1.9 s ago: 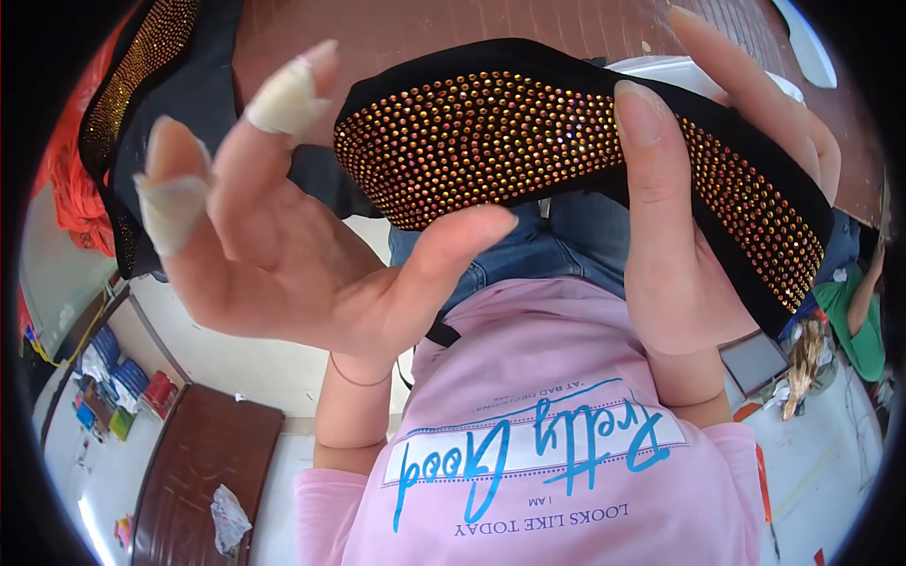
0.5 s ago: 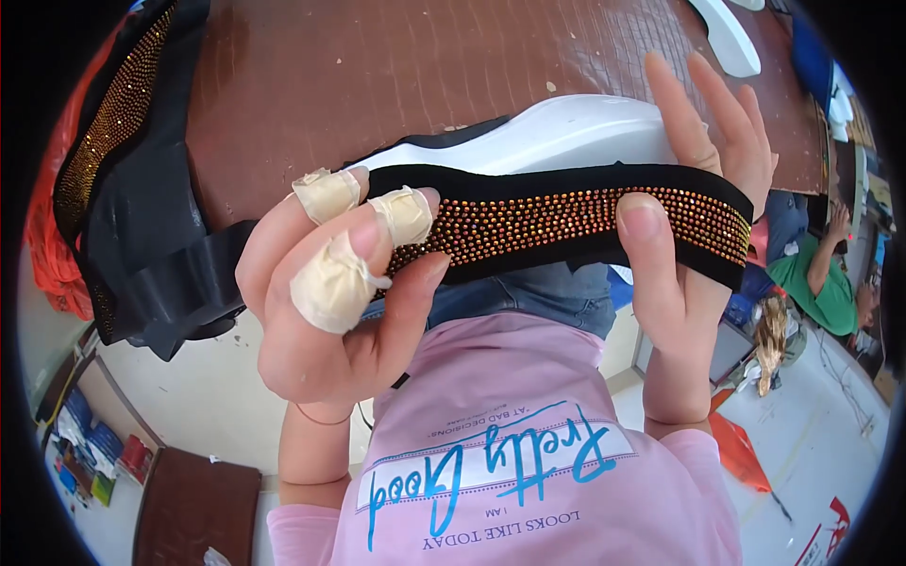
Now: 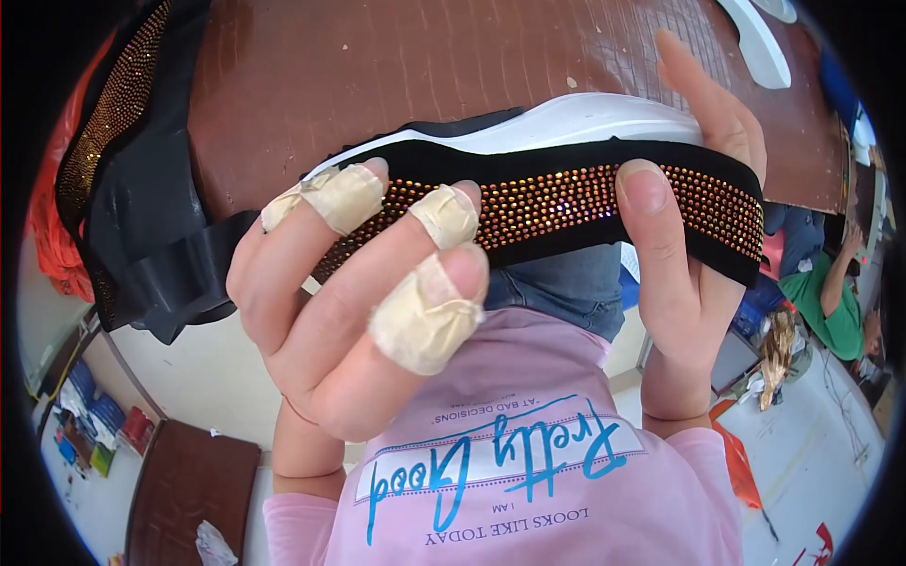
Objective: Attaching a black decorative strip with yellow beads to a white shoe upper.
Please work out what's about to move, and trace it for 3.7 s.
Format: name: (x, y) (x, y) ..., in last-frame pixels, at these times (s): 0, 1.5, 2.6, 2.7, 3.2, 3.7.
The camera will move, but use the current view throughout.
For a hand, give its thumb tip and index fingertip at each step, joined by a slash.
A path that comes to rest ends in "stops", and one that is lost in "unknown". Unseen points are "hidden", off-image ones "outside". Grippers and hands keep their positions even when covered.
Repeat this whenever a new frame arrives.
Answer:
black strip with yellow beads: (517, 205) (416, 184) (389, 208) (397, 212) (417, 196) (429, 167)
white shoe sole: (552, 127) (478, 95) (415, 130) (419, 140) (480, 111) (496, 103)
left hand: (459, 253)/(477, 217) (311, 199)/(126, 188) (313, 180)/(196, 26) (318, 192)/(170, 44) (306, 147)/(122, 110) (420, 219)/(303, 115)
right hand: (646, 164)/(657, 59) (569, 111)/(593, 13) (565, 117)/(595, 9) (572, 118)/(606, 9) (562, 118)/(602, 7) (567, 137)/(609, 10)

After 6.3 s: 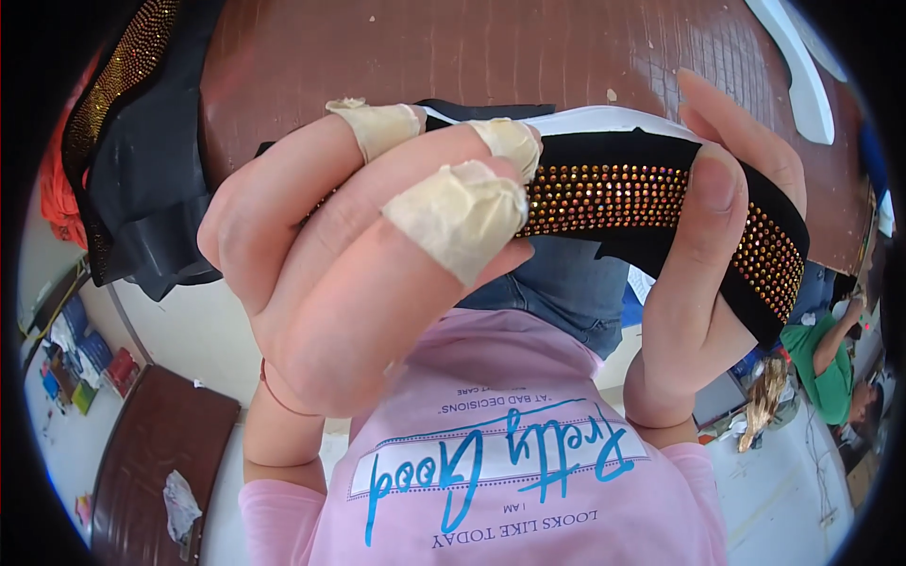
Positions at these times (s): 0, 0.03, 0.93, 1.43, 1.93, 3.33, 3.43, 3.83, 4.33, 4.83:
black strip with yellow beads: (545, 195) (543, 192) (566, 192) (560, 210) (636, 161) (551, 181) (560, 179) (641, 228) (611, 193) (642, 204)
white shoe sole: (580, 120) (578, 116) (609, 132) (604, 140) hidden (593, 118) (582, 119) (665, 175) (681, 167) (695, 160)
left hand: (506, 237)/(482, 141) (507, 235)/(481, 140) (525, 190)/(513, 37) (522, 155)/outside (530, 185)/(528, 23) (514, 211)/(522, 98) (527, 223)/(537, 129) (602, 241)/(650, 149) (599, 160)/(624, 91) (604, 169)/(636, 94)
right hand: (715, 151)/(678, 86) (715, 152)/(678, 88) (724, 160)/(685, 103) (720, 163)/(679, 102) (716, 146)/(687, 99) (670, 142)/(649, 85) (672, 158)/(656, 99) (681, 198)/(697, 135) (679, 161)/(683, 105) (711, 201)/(778, 150)

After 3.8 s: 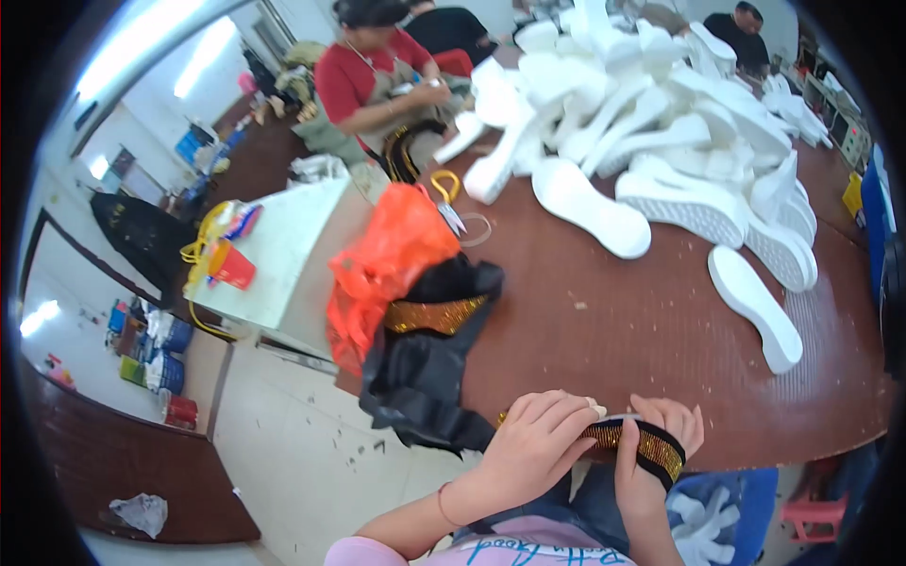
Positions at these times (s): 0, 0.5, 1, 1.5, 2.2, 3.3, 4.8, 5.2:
black strip with yellow beads: (606, 437) (599, 429) (611, 432) (619, 430) (619, 431) (595, 412) (599, 425) (602, 428)
white shoe sole: (614, 419) (624, 416) (633, 413) (639, 410) (632, 412) (608, 385) (603, 402) (598, 404)
left hand: (589, 439)/(599, 409) (592, 416)/(603, 394) (594, 419)/(605, 394) (604, 425)/(620, 398) (604, 420)/(620, 396) (567, 400)/(597, 356) (575, 440)/(586, 401) (575, 445)/(589, 424)
right hand: (629, 428)/(636, 403) (626, 414)/(636, 393) (651, 429)/(684, 394) (630, 431)/(670, 378) (638, 438)/(653, 411) (611, 435)/(626, 417) (652, 430)/(664, 400) (644, 432)/(654, 423)

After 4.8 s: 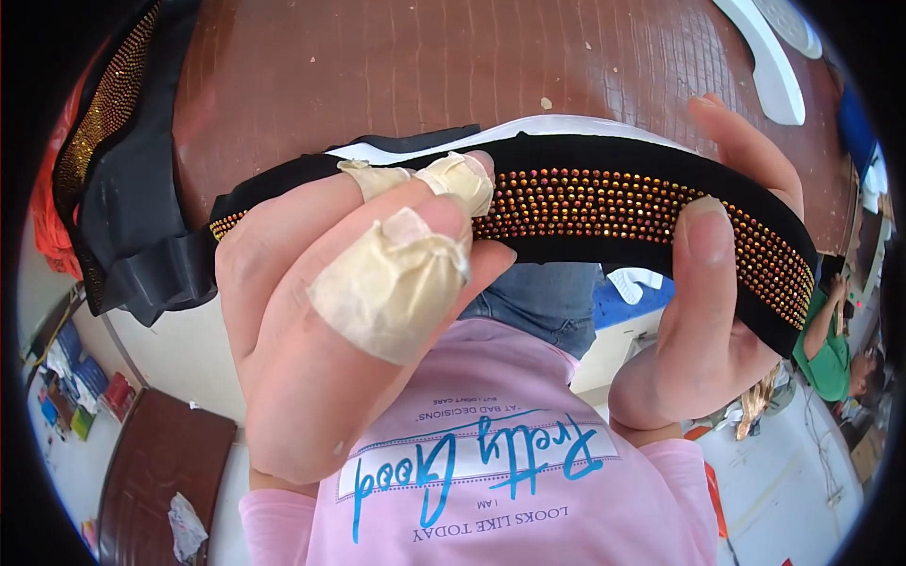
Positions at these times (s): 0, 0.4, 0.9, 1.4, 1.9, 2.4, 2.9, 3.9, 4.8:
black strip with yellow beads: (524, 202) (532, 208) (517, 224) (552, 193) (617, 204) (516, 167) (478, 168) (541, 178) (568, 184)
white shoe sole: (524, 129) (503, 134) (515, 156) (513, 129) hidden hidden hidden hidden hidden
left hand: (456, 242)/(461, 138) (462, 255)/(495, 219) (476, 281)/(532, 289) (475, 245)/(489, 179) (498, 222)/(497, 119) (398, 204)/(404, 113) (395, 199)/(381, 109) (480, 204)/(474, 60) (511, 211)/(521, 53)
right hand: (687, 227)/(693, 140) (656, 223)/(672, 194) (618, 278)/(668, 254) (641, 182)/(683, 142) (692, 178)/(711, 130) (674, 138)/(683, 91) (678, 128)/(685, 76) (680, 151)/(704, 80) (705, 177)/(700, 98)

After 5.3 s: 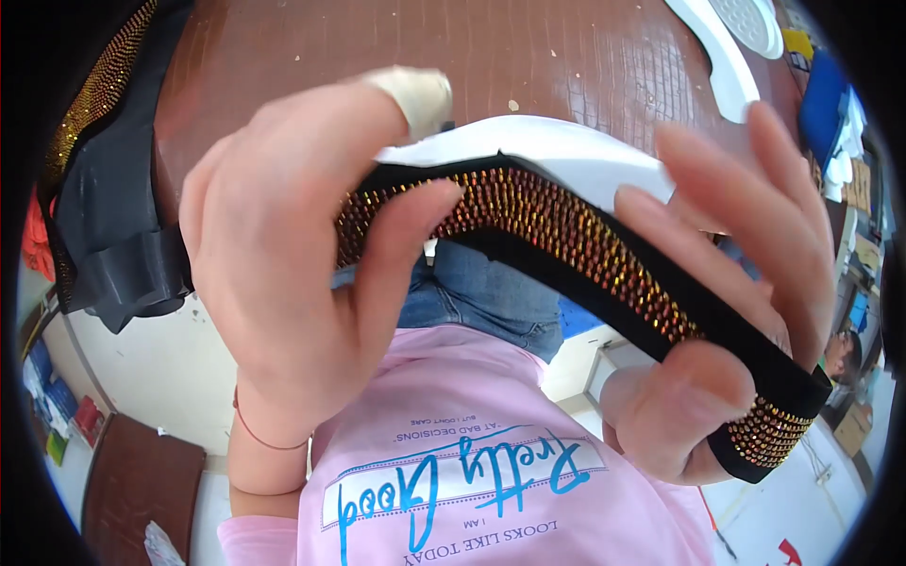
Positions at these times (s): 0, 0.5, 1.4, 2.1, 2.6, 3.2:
black strip with yellow beads: (503, 201) (508, 243) (552, 203) (549, 169) (556, 161) (597, 168)
white shoe sole: (517, 144) (538, 164) (515, 141) (471, 123) hidden hidden
left hand: (408, 187)/(397, 100) (413, 205)/(444, 132) (486, 210)/(446, 116) (445, 205)/(429, 108) (493, 205)/(520, 85) (470, 215)/(466, 105)
right hand: (733, 392)/(657, 177) (674, 506)/(672, 238) (696, 185)/(737, 92) (662, 158)/(717, 73) (650, 145)/(711, 59) (658, 158)/(704, 70)

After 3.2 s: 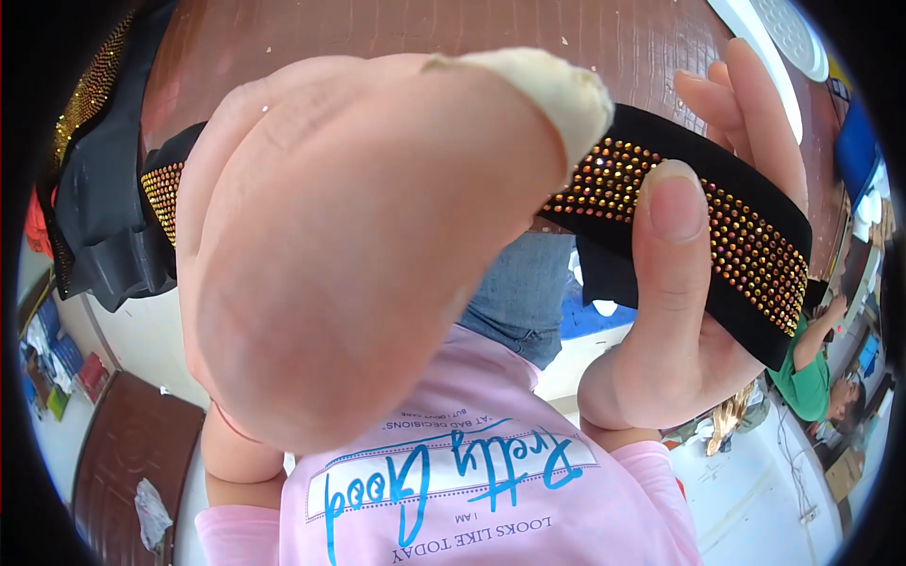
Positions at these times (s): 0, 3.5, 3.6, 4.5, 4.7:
black strip with yellow beads: (580, 177) (632, 176) (636, 177) (673, 187) (647, 189)
white shoe sole: hidden (640, 117) (642, 118) (669, 123) (654, 136)
left hand: (435, 220)/(413, 98) (555, 211)/outside (554, 209)/outside (617, 280)/(814, 136) (576, 237)/(735, 110)
right hand: (663, 169)/(735, 63) (755, 223)/(723, 96) (765, 231)/(733, 104) (696, 189)/(681, 108) (688, 185)/(674, 106)

